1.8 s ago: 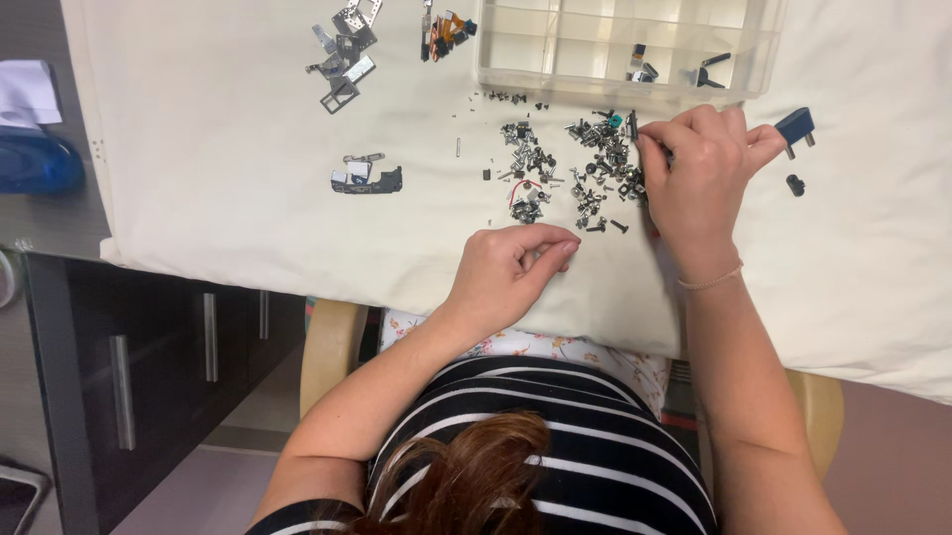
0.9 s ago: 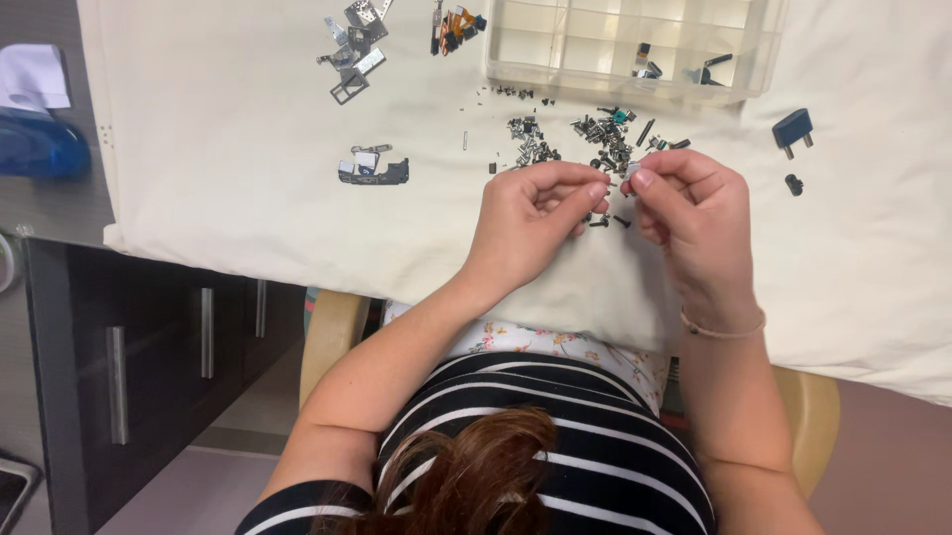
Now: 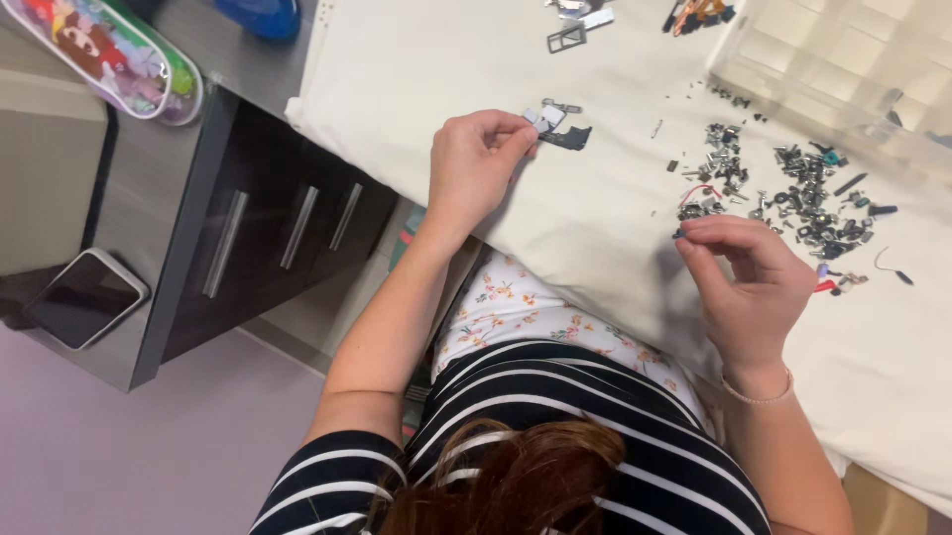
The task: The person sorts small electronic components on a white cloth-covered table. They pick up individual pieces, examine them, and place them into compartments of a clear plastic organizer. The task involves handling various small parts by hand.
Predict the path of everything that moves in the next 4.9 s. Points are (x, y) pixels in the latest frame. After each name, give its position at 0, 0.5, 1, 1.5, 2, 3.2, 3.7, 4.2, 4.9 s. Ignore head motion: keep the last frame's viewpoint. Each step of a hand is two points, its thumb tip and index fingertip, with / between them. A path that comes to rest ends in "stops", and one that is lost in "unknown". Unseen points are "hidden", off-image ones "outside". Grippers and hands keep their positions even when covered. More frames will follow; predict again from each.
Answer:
small silver metal plate: (537, 122) (525, 120) (514, 118) stops
small green component with clinging metal bits: hidden hidden hidden hidden hidden (782, 209) (775, 203) (747, 197) (751, 224)
thin metal pin: hidden hidden hidden hidden hidden hidden hidden (794, 307) (746, 279)
left hand: (530, 131)/(535, 137) (520, 123)/(528, 106) (684, 186)/(691, 180) (703, 191)/(683, 202) (786, 250)/(807, 210) (774, 222)/(786, 204) (773, 218)/(781, 195) (743, 209)/(755, 190) (733, 236)/(747, 213)
right hand: (687, 239)/(697, 238) (652, 259)/(646, 260) (811, 227)/(814, 218) (807, 227)/(806, 222) (833, 232)/(848, 228) (876, 225)/(901, 223) (883, 228)/(899, 223) (808, 304)/(829, 296) (761, 283)/(774, 272)

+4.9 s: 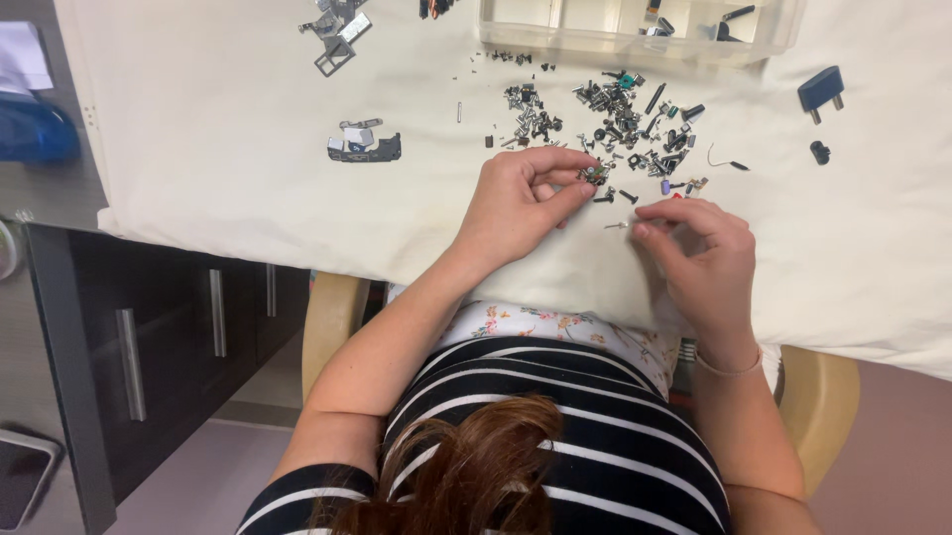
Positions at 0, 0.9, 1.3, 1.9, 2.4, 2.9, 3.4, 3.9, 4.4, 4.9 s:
small green component with clinging metal bits: (595, 174) (583, 171) (565, 154) (589, 145) (599, 152) (596, 147) (591, 145) (574, 114) (579, 116) (599, 131)
thin metal pin: (614, 226) (615, 220) outside (586, 4) stops
short metal pin: hidden hidden hidden hidden hidden hidden (627, 143) (615, 6) (590, 15) (590, 15)
left hand: (582, 191)/(589, 164) (571, 190)/(582, 165) (560, 168)/(565, 149) (575, 164)/(582, 137) (587, 168)/(592, 141) (583, 165)/(586, 140) (583, 160)/(587, 134) (570, 128)/(571, 111) (575, 131)/(571, 102) (588, 140)/(585, 100)
right hand: (630, 225)/(635, 212) (624, 222)/(627, 219) outside (608, 144)/(610, 119) (613, 156)/(622, 141) (610, 155)/(618, 150) (625, 145)/(632, 142) (635, 13)/(621, 19) (619, 94)/(608, 84) (613, 134)/(612, 117)

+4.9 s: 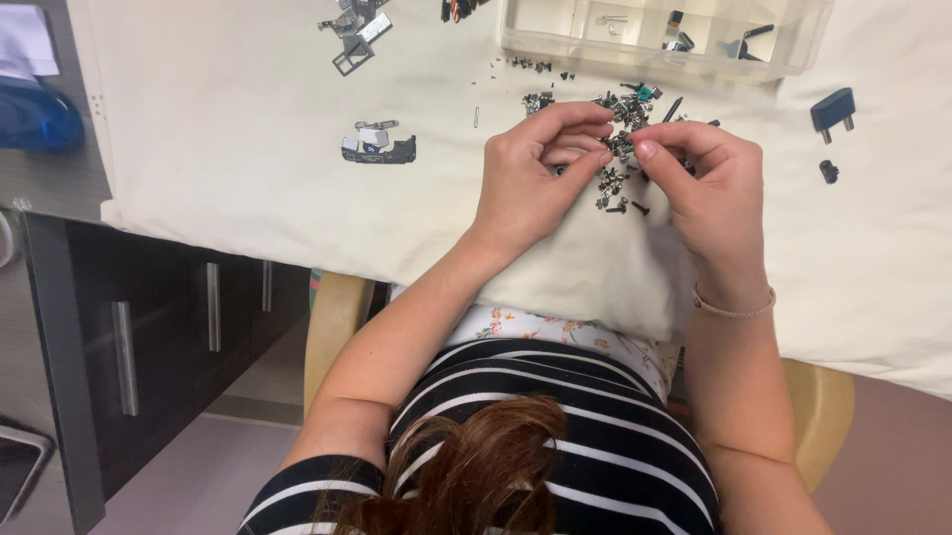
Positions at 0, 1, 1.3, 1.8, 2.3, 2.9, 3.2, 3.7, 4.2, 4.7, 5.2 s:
small green component with clinging metal bits: (619, 144) (637, 150) (643, 150) (646, 148) (643, 144) (638, 141) (639, 141) (639, 151) (636, 154) (636, 145) (641, 145)
left hand: (608, 153)/(607, 114) (604, 140)/(615, 122) (627, 157)/(629, 154) (628, 149)/(635, 157) (627, 152)/(637, 157) (620, 151)/(629, 151) (617, 149)/(627, 144) (624, 153)/(635, 144) (615, 140)/(623, 140) (611, 142)/(617, 139) (621, 159)/(633, 154)
right hand: (632, 148)/(632, 131) (660, 144)/(654, 142) (663, 144)/(660, 144) (664, 151)/(665, 146) (654, 147)/(655, 142) (658, 157)/(658, 161) (653, 168)/(656, 152) (644, 152)/(654, 147) (646, 152)/(656, 147) (638, 160)/(654, 125) (651, 149)/(656, 129)

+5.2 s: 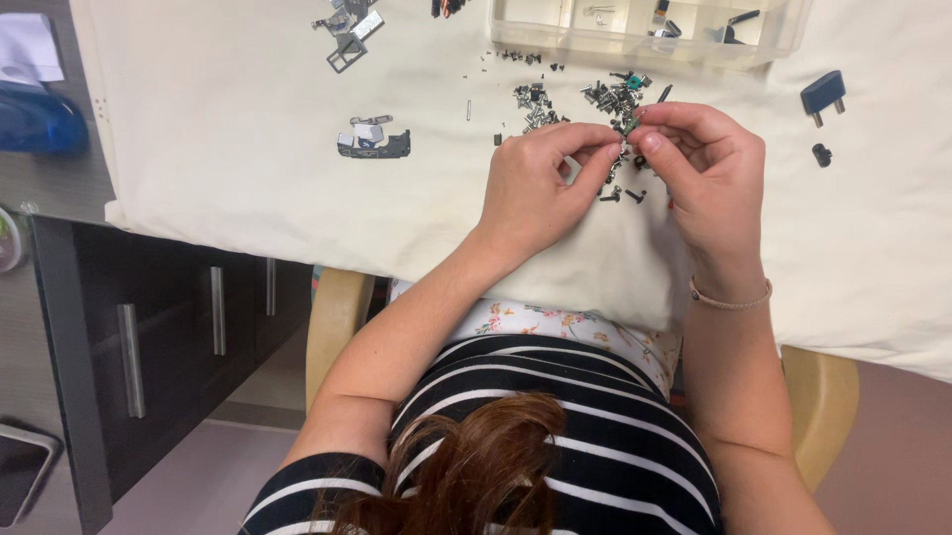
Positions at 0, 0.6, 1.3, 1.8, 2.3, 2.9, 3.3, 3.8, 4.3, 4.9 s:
small green component with clinging metal bits: (629, 131) (636, 143) (595, 187) (447, 196) stops
dark component with clinging screws: hidden hidden hidden (528, 181) (528, 181) (528, 181) (557, 174) (589, 156) (597, 143) (602, 140)
left hand: (609, 145)/(621, 139) (613, 155)/(631, 139) (582, 190)/(584, 180) (423, 203)/(425, 207) (425, 207)/(428, 198) (509, 186)/(517, 164) (549, 180)/(552, 173) (566, 161)/(583, 140) (584, 152)/(594, 128) (588, 139)/(598, 120)
right hand: (640, 135)/(644, 115) (652, 128)/(652, 127) (603, 175)/(612, 158) (642, 175)/(639, 173) (547, 190)/(560, 179) (580, 172)/(573, 170) (567, 186)/(568, 163) (609, 160)/(610, 143) (607, 149)/(612, 130) (611, 154)/(619, 129)

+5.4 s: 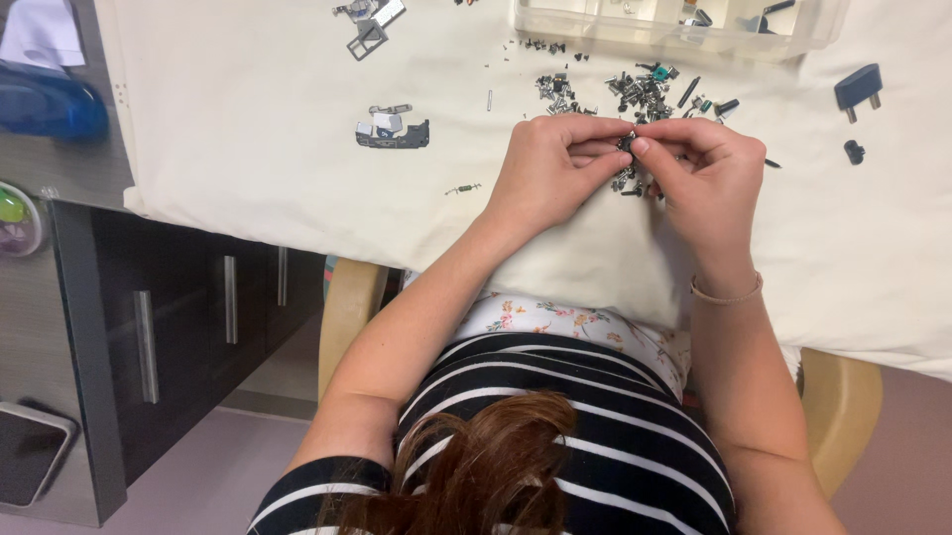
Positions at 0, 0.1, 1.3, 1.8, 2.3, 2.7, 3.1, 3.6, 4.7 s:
dark component with clinging screws: (628, 141) (629, 141) (627, 148) (634, 147) (633, 150) (624, 148) (537, 92) (478, 89) (640, 136)
tiny dark component with wire leads: hidden hidden hidden hidden (661, 127) (685, 126) (601, 157) (458, 195) (458, 195)
left hand: (623, 157)/(631, 125) (621, 156)/(629, 124) (609, 148)/(621, 143) (615, 146)/(631, 132) (623, 148)/(626, 146) (609, 144)/(617, 140) (526, 97)/(532, 87) (481, 92)/(486, 82) (632, 139)/(643, 120)
right hand: (634, 139)/(641, 127) (638, 136)/(642, 129) (634, 148)/(639, 145) (646, 148)/(640, 132) (664, 129)/(661, 124) (680, 129)/(675, 120) (600, 162)/(608, 160) (468, 191)/(465, 185) (659, 135)/(654, 135)

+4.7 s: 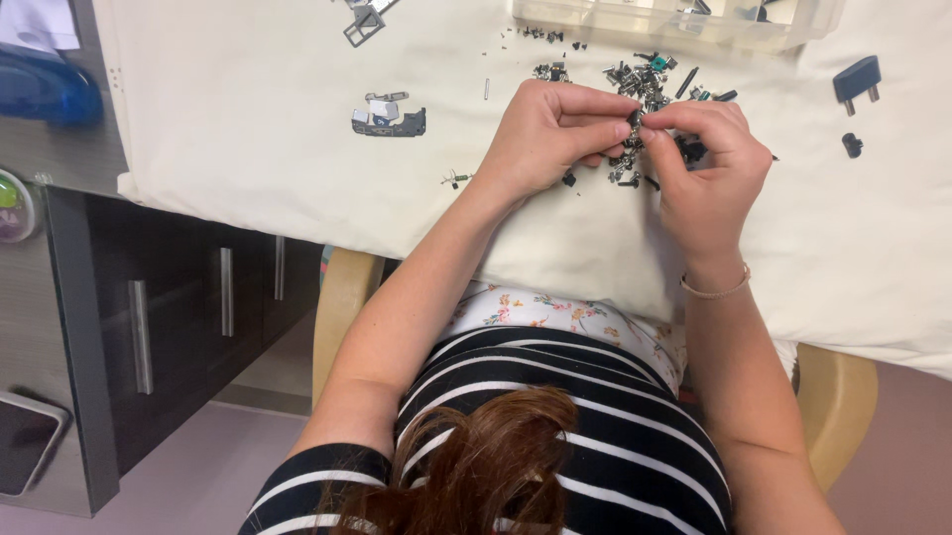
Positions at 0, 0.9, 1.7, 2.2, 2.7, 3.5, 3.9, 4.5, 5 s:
left hand: (628, 128)/(639, 109) (634, 126)/(638, 120) (632, 126)/(635, 132) (628, 116)/(629, 118) (636, 126)/(637, 122) (630, 115)/(630, 134) (630, 116)/(624, 134) (620, 101)/(624, 108) (635, 113)/(638, 117)
right hand: (655, 125)/(650, 123) (638, 132)/(646, 106) (642, 122)/(639, 112) (667, 121)/(666, 114) (644, 123)/(646, 115) (638, 131)/(641, 101) (648, 123)/(644, 128) (676, 126)/(662, 133) (641, 127)/(653, 112)

